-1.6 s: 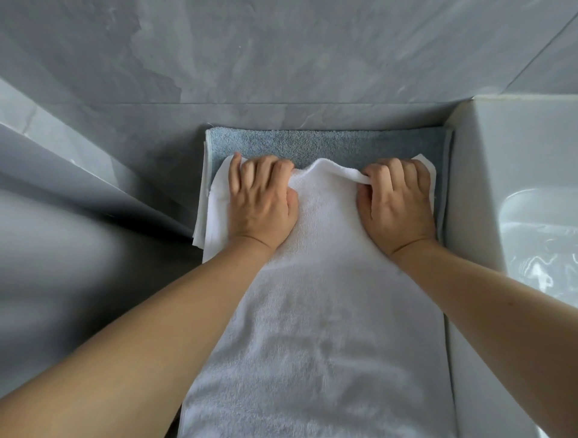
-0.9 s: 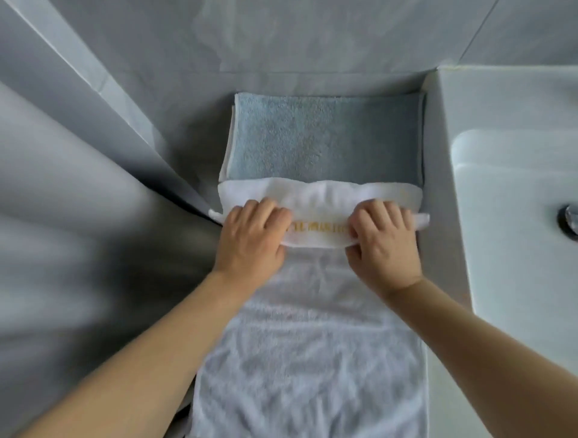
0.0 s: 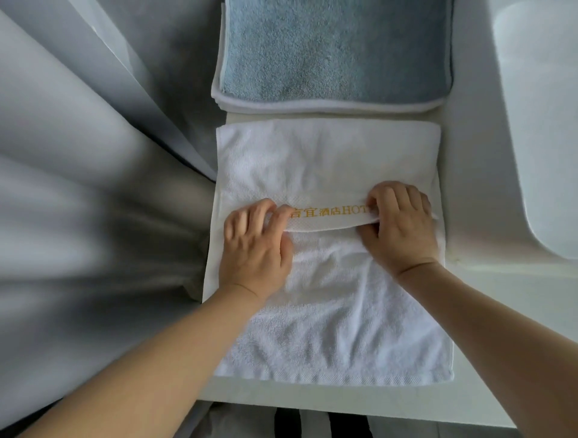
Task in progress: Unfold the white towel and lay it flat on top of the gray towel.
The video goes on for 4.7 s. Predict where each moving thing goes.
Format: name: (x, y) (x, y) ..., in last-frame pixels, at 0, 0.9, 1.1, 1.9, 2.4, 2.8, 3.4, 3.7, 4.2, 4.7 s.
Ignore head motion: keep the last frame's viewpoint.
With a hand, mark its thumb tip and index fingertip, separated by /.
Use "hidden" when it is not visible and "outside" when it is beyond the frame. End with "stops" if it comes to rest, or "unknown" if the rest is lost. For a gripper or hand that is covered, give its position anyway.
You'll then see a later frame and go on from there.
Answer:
white hotel towel with gold lettering: (330, 253) (336, 271) (329, 287) (328, 309) (327, 315) (325, 322) (324, 318) (328, 324) (334, 333) (322, 379)
left hand: (280, 234)/(286, 210) (245, 234)/(267, 202) (238, 321)/(267, 292) (245, 379)/(260, 354) (244, 386)/(260, 362) (240, 389)/(279, 391) (256, 396)/(255, 394) (256, 400)/(256, 386) (233, 364)/(249, 356) (209, 347)/(184, 392)
right hand: (371, 218)/(377, 207) (428, 209)/(401, 177) (426, 310)/(396, 279) (403, 368)/(391, 336) (395, 398)/(400, 333) (407, 387)/(400, 340) (398, 389)/(415, 335) (385, 418)/(404, 348) (385, 417)/(408, 388) (474, 367)/(472, 369)

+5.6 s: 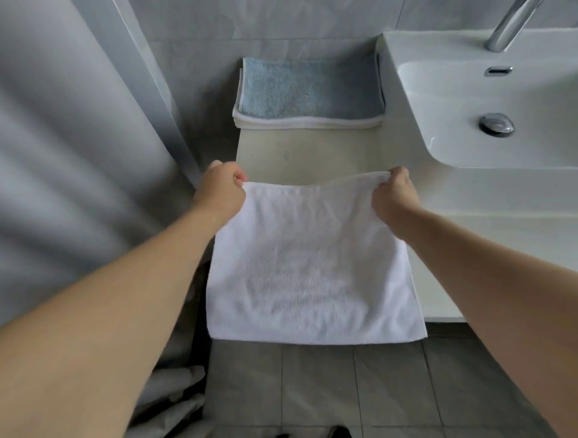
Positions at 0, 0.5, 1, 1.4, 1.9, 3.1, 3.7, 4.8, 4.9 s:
white hotel towel with gold lettering: (312, 264) (311, 251) (315, 211) (314, 200) (311, 197) (315, 192) (312, 216) (309, 249) (310, 250)
left hand: (232, 182)/(243, 183) (257, 159)/(247, 171) (297, 176)/(294, 159) (296, 172)/(286, 146) (285, 165)/(276, 144) (287, 218)/(276, 185) (280, 248)/(266, 210) (239, 316)/(268, 258) (229, 318)/(263, 262)
right hand: (390, 185)/(385, 184) (371, 168)/(374, 162) (368, 144)/(374, 142) (337, 148)/(350, 120) (335, 171)/(340, 148) (359, 219)/(364, 195) (357, 246)/(361, 217) (371, 318)/(350, 270) (383, 319)/(354, 273)

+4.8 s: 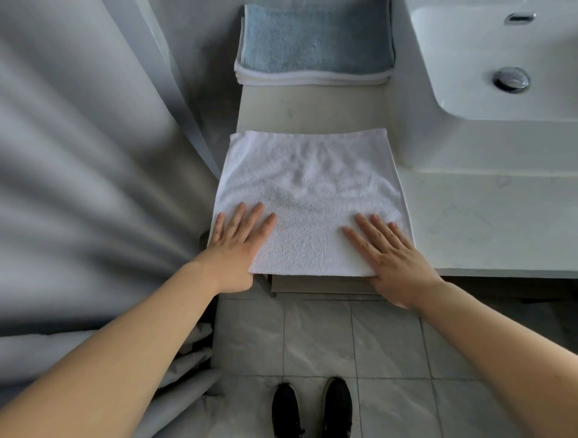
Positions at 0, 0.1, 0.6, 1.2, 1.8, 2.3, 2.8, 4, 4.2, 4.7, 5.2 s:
white hotel towel with gold lettering: (312, 203) (312, 204) (311, 207) (311, 171) (317, 142) (319, 123) (313, 102) stops
left hand: (243, 267)/(271, 212) (234, 269)/(266, 215) (227, 264)/(260, 217) (238, 217)/(271, 191) (247, 115)/(243, 119) (253, 93)/(248, 100) (249, 87)/(241, 70) (323, 167)/(317, 143) (321, 165)/(318, 143) (407, 176)/(391, 166) (577, 193)/(561, 183)
right hand: (369, 271)/(351, 223) (381, 271)/(354, 226) (386, 265)/(352, 225) (387, 208)/(355, 203) (387, 114)/(378, 107) (378, 106)/(375, 107) (338, 104)/(345, 94) (358, 164)/(362, 146) (357, 164)/(362, 146) (462, 202)/(450, 186) outside

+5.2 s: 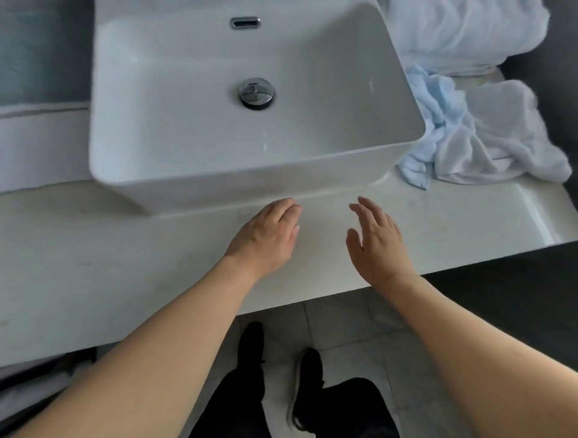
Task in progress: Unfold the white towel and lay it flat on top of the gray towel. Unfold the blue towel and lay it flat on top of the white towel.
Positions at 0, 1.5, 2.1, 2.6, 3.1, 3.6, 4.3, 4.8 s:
light blue striped towel: (433, 122) (455, 141) (440, 167) (423, 199) (262, 253) (56, 264) outside outside
left hand: (293, 227)/(291, 212) (424, 205)/(417, 194) (402, 219)/(397, 196) (398, 213)/(383, 195) (248, 257)/(237, 238) (59, 265)/(50, 248) (28, 236)/(3, 217) outside
right hand: (352, 230)/(353, 205) (464, 176)/(463, 155) (427, 162)/(425, 132) (415, 179)/(417, 180) (281, 239)/(290, 227) (106, 257)/(111, 236) (71, 216)/(78, 208) (81, 211)/(78, 193)

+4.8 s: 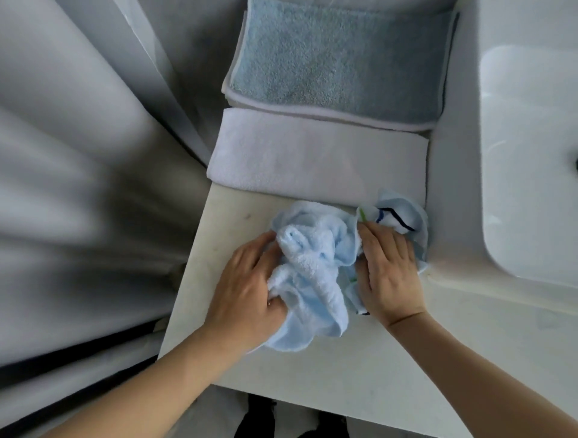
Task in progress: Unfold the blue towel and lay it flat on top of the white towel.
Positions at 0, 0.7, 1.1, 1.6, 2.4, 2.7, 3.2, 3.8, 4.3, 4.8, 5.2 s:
light blue striped towel: (318, 266) (281, 296) (275, 292) (269, 299) (261, 311) (270, 301) (294, 241) (330, 149) (332, 122) stops
left hand: (282, 285)/(284, 237) (266, 256)/(264, 260) (282, 199)/(283, 212) (251, 237)/(244, 245) (237, 220)/(246, 224) (251, 205)/(268, 190) (273, 137)/(276, 136) (271, 34)/(267, 38) (260, 12)/(256, 26) (327, 118)/(329, 83) (319, 126)/(325, 83)
right hand: (362, 249)/(360, 225) (373, 251)/(381, 227) (376, 253)/(378, 239) (386, 245)/(382, 237) (349, 283)/(341, 283) (344, 253)/(335, 234) (397, 122)/(410, 110) (378, 62)/(387, 16) (369, 66)/(367, 42) (371, 62)/(370, 41) (392, 55)/(390, 30)

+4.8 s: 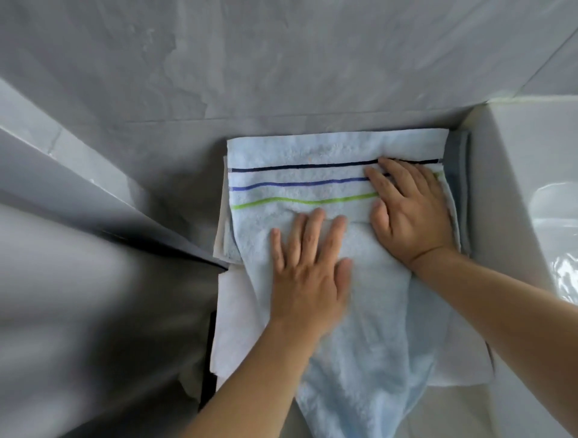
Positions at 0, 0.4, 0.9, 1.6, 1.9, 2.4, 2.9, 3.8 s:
light blue striped towel: (352, 271) (354, 275) (350, 290) (342, 334) (319, 340) (335, 313) (331, 314) (350, 388)
left hand: (342, 264)/(337, 222) (334, 271)/(332, 223) (334, 269)/(332, 220) (293, 331)/(275, 321) (217, 327)/(227, 322) (327, 292)/(318, 247) (345, 349)/(342, 304) (340, 343)/(338, 301)
right hand: (381, 196)/(373, 167) (408, 194)/(399, 167) (414, 324)/(436, 293) (403, 314)/(416, 284) (415, 312)/(419, 283) (415, 312)/(420, 281) (415, 312)/(416, 284) (452, 412)/(434, 423)

